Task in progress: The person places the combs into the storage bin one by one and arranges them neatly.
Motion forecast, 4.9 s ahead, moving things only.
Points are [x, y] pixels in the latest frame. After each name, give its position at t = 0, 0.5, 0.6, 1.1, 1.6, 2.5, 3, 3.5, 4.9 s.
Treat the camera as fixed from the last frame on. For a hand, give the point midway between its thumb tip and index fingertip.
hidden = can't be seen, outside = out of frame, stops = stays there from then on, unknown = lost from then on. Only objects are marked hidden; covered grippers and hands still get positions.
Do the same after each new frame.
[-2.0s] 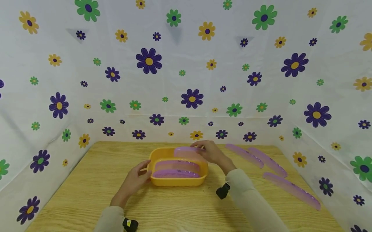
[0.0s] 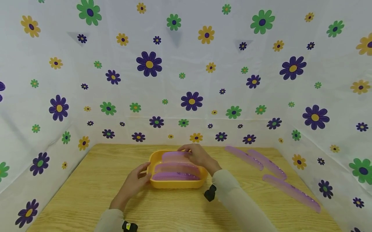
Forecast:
translucent purple comb: [183, 158] [179, 158] [179, 159] [178, 160] [178, 162] [177, 165] stops
right hand: [182, 152] [178, 153] [178, 153] [177, 154] [177, 156] [175, 158] [176, 159] [177, 159] [188, 158]

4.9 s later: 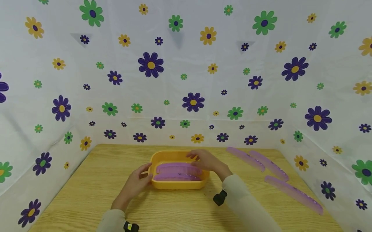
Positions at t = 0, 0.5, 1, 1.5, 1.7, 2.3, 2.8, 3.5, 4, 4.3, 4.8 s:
right hand: [190, 159] [208, 164] [227, 167] [243, 168] [249, 167] [263, 169] [278, 170] [286, 182] [286, 187] [286, 187] [288, 182]

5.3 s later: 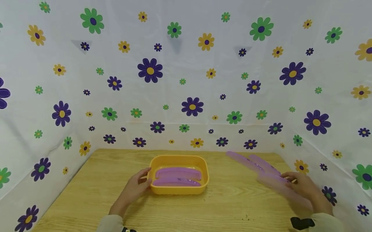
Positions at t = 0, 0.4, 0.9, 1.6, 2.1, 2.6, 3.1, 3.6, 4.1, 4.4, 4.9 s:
translucent purple comb: [284, 189] [278, 184] [272, 183] [268, 183] [264, 181] [257, 178] [247, 173] [236, 169] [224, 166] [218, 165] [210, 165]
right hand: [281, 178] [272, 173] [264, 172] [260, 173] [256, 171] [248, 167] [240, 164] [229, 159] [219, 157] [213, 157] [206, 157]

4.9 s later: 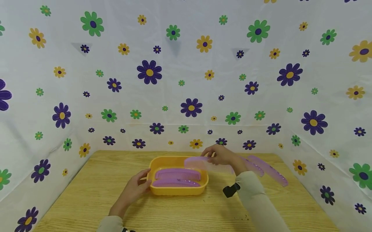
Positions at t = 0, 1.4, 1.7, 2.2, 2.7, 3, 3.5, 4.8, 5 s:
translucent purple comb: [209, 164] [189, 169] [185, 169] [181, 171] [179, 173] [177, 175] [177, 177] stops
right hand: [205, 158] [188, 162] [184, 162] [180, 164] [178, 166] [177, 168] [175, 172] stops

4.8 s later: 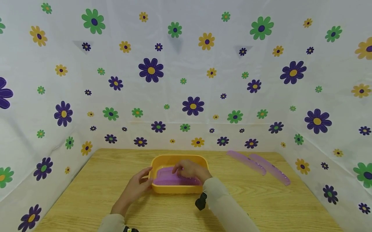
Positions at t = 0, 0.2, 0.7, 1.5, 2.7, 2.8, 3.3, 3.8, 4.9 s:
right hand: [177, 172] [177, 172] [180, 170] [198, 161] [228, 157] [230, 157] [239, 157] [245, 158] [248, 162]

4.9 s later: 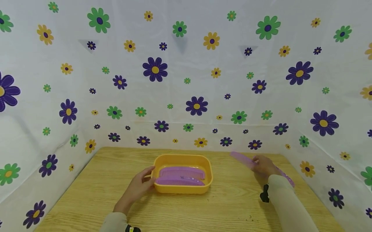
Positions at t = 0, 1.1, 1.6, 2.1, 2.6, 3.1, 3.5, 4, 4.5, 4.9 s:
translucent purple comb: [250, 162] [247, 161] [245, 161] [243, 159] [240, 159] [237, 156] [233, 154] [229, 153] [224, 151] [219, 150]
right hand: [252, 163] [250, 157] [247, 157] [246, 157] [244, 156] [240, 154] [236, 150] [232, 149] [228, 149] [224, 148]

